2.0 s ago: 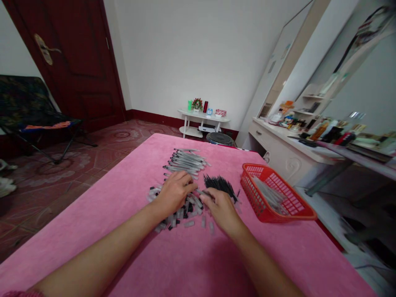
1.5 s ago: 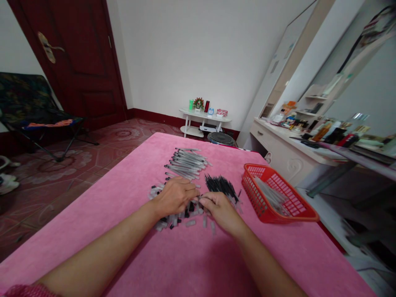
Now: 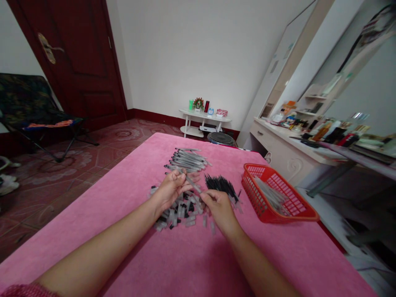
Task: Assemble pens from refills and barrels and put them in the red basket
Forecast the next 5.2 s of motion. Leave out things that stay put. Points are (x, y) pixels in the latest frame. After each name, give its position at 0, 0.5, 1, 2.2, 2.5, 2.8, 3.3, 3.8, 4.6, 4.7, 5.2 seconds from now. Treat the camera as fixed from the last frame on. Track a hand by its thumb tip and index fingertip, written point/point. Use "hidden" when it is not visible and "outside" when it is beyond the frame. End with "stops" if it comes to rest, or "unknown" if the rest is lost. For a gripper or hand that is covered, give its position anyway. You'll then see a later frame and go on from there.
translucent pen barrel: (191, 181) (191, 182) (190, 182) (190, 183) (189, 184) (184, 179) (170, 167) (167, 165) (233, 163) (251, 162) hidden
thin black pen refill: hidden hidden hidden hidden hidden hidden (189, 190) (209, 184) hidden hidden hidden
left hand: (189, 176)/(186, 174) (189, 175)/(185, 174) (189, 175)/(185, 174) (189, 175)/(185, 175) (189, 174)/(185, 175) (183, 169)/(182, 171) (169, 158)/(167, 161) (165, 156)/(164, 160) (189, 176)/(190, 174) (186, 178)/(188, 177) (182, 185)/(186, 183)
right hand: (202, 194)/(201, 203) (202, 194)/(202, 196) (203, 193)/(202, 202) (200, 197)/(200, 199) (201, 198)/(201, 204) (206, 196)/(206, 198) (200, 206)/(201, 213) (215, 198)/(216, 203) (239, 178)/(237, 182) (255, 175)/(256, 178) (242, 185)/(243, 190)

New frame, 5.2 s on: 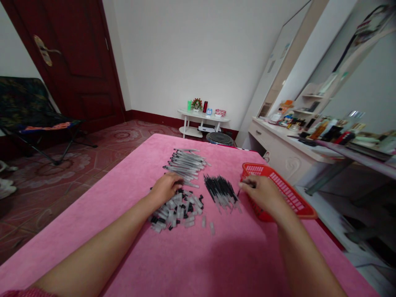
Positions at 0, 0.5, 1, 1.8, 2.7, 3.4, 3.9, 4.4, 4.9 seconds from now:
translucent pen barrel: hidden (188, 189) (197, 190) (196, 195) (190, 181) (190, 183) (190, 183) (190, 183) (183, 179)
left hand: (180, 186)/(185, 183) (179, 186)/(184, 187) (194, 191)/(199, 188) (191, 193)/(184, 200) (188, 175)/(184, 174) (188, 177)/(184, 176) (187, 177)/(183, 176) (187, 177)/(183, 176) (183, 172)/(180, 173)
right hand: (240, 184)/(241, 189) (206, 197)/(202, 189) (204, 193)/(206, 204) (203, 198)/(202, 203) (202, 193)/(201, 201) (202, 194)/(202, 201) (202, 196)/(202, 194) (203, 194)/(201, 201) (202, 198)/(203, 199)

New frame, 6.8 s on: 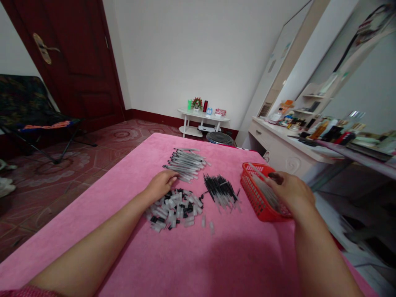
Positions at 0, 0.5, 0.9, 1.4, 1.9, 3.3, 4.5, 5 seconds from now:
translucent pen barrel: hidden hidden hidden hidden (182, 172) (189, 183) (185, 181) (184, 178)
left hand: (176, 178)/(182, 177) (174, 184)/(179, 182) (173, 185)/(177, 184) (173, 184)/(176, 183) (184, 170)/(181, 167) (190, 178)/(188, 177) stops
right hand: (266, 177)/(269, 176) (234, 183)/(232, 180) (224, 193)/(215, 182) (228, 189)/(226, 186) (214, 188)/(211, 184) (200, 193)/(200, 198) (198, 198)/(201, 203) (194, 203)/(197, 213)

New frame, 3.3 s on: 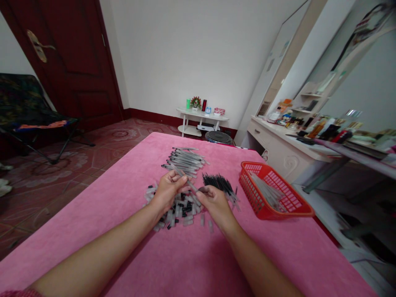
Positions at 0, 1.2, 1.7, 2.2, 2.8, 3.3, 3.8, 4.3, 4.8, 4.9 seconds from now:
translucent pen barrel: (187, 182) (183, 180) (183, 177) (173, 170) (217, 163) hidden hidden hidden hidden hidden
left hand: (189, 177)/(186, 176) (186, 174)/(182, 174) (187, 174)/(184, 173) (177, 167)/(175, 169) (205, 200)/(207, 187) (206, 219)/(207, 207) (201, 210)/(200, 208) stops
right hand: (198, 192)/(198, 197) (197, 197)/(199, 202) (193, 202)/(196, 212) (222, 190)/(225, 194) (227, 180)/(225, 184) (240, 185)/(240, 188) (223, 192)/(220, 189) (235, 208)/(231, 202) (253, 218)/(245, 222) (255, 213)/(249, 218)

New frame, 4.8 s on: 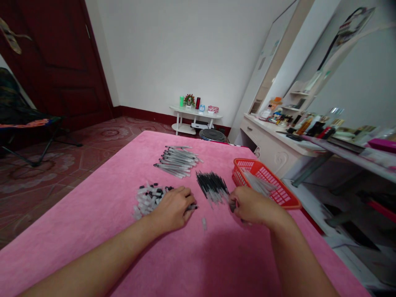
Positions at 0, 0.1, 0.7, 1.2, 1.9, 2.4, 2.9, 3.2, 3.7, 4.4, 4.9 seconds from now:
bunch of black pen refills: (213, 186) (213, 186) (208, 182) (211, 181) (205, 178) (209, 179) stops
left hand: (194, 208)/(195, 206) (194, 209)/(194, 206) (194, 208)/(195, 205) (194, 208)/(194, 205) (197, 215)/(194, 205) (178, 175)/(179, 181) (144, 162)/(147, 169) (156, 167)/(156, 175) (146, 161)/(151, 164) (157, 164)/(159, 172) (171, 162)/(175, 160)
right hand: (245, 214)/(237, 218) (247, 209)/(241, 214) (210, 191)/(210, 189) (201, 188)/(195, 182) (205, 186)/(204, 183) (205, 224)/(203, 220) (198, 197)/(195, 192) (198, 197)/(194, 194) (188, 185)/(186, 184) (185, 182)/(185, 180) (178, 175)/(180, 178)

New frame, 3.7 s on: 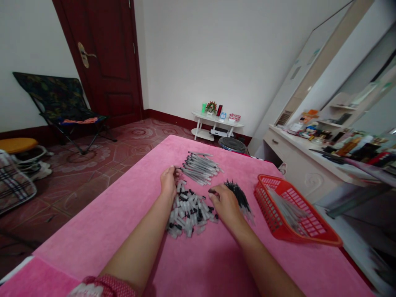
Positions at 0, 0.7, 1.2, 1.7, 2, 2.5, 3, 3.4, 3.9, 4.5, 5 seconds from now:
translucent pen with black tip: hidden (195, 181) (199, 174) (186, 169) (187, 167) (205, 176) (204, 179) (204, 180) stops
left hand: (174, 165)/(178, 168) (184, 169)/(185, 177) (200, 170)/(201, 169) (190, 166)/(189, 169) (192, 167)/(192, 169) (196, 178)/(202, 176) (197, 180)/(201, 180) (195, 180)/(200, 181) (194, 181)/(201, 181) (195, 181)/(200, 182) (195, 185)/(200, 188)
right hand: (211, 195)/(209, 193) (207, 190)/(206, 188) (204, 184)/(204, 187) (204, 189)/(204, 190) (196, 192)/(195, 191) (217, 175)/(216, 183) (215, 182)/(214, 183) (214, 183)/(214, 183) (214, 184)/(213, 186) (214, 184)/(213, 190) (217, 186)/(214, 186)

